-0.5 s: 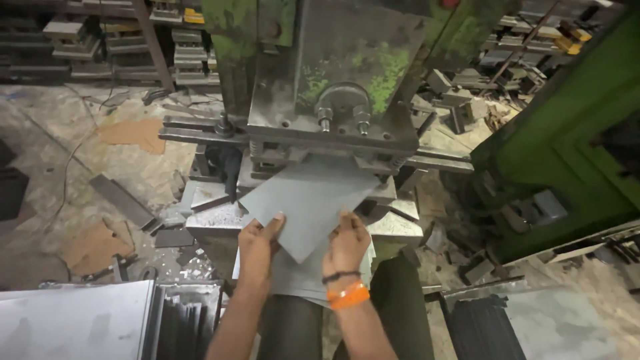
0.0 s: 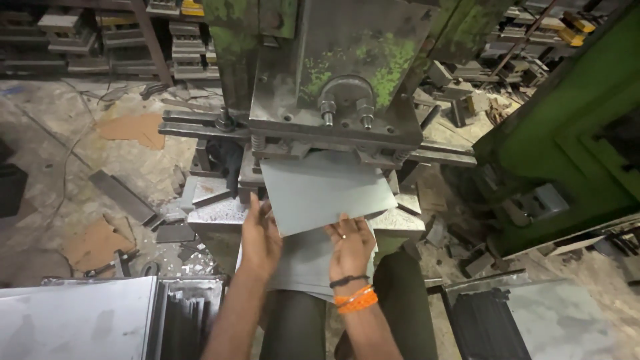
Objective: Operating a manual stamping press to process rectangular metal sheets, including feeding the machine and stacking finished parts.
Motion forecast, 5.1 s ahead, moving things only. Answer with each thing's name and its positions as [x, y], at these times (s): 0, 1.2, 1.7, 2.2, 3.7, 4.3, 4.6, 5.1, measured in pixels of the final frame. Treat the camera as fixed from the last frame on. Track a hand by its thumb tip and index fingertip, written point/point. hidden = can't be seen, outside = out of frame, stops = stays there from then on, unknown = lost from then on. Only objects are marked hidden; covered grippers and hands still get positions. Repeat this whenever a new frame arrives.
grey rectangular metal sheet: [325, 192] [326, 153] [325, 150] [323, 153] hidden hidden hidden hidden
stack of notched grey metal sheets: [305, 259] [305, 259] [305, 259] [305, 259] [316, 236] [310, 237] [328, 245] [354, 253]
left hand: [252, 193]/[272, 199] [268, 226]/[284, 218] [270, 226]/[281, 217] [269, 223]/[279, 217] [275, 236]/[241, 234] [296, 242]/[245, 226] [319, 246]/[271, 222] [309, 248]/[287, 223]
right hand: [345, 216]/[346, 216] [325, 157]/[320, 170] [325, 164]/[317, 170] [321, 160]/[314, 170] [353, 249]/[380, 237] [360, 258]/[364, 248] [386, 267]/[381, 267] [399, 287]/[397, 279]

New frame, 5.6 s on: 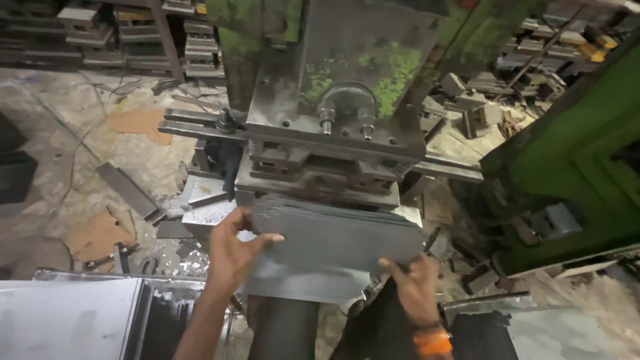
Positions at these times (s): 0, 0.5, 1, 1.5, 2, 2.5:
stack of notched grey metal sheets: [335, 238] [323, 249] [320, 253] [321, 248] outside [504, 343]
left hand: [281, 241]/[268, 222] [286, 262]/[260, 228] [284, 261]/[252, 216] [268, 250]/[266, 237] outside outside/[434, 359]
right hand: [381, 265]/[387, 249] [352, 271]/[384, 235] [361, 270]/[391, 233] [371, 260]/[378, 250] outside [553, 341]/[580, 336]

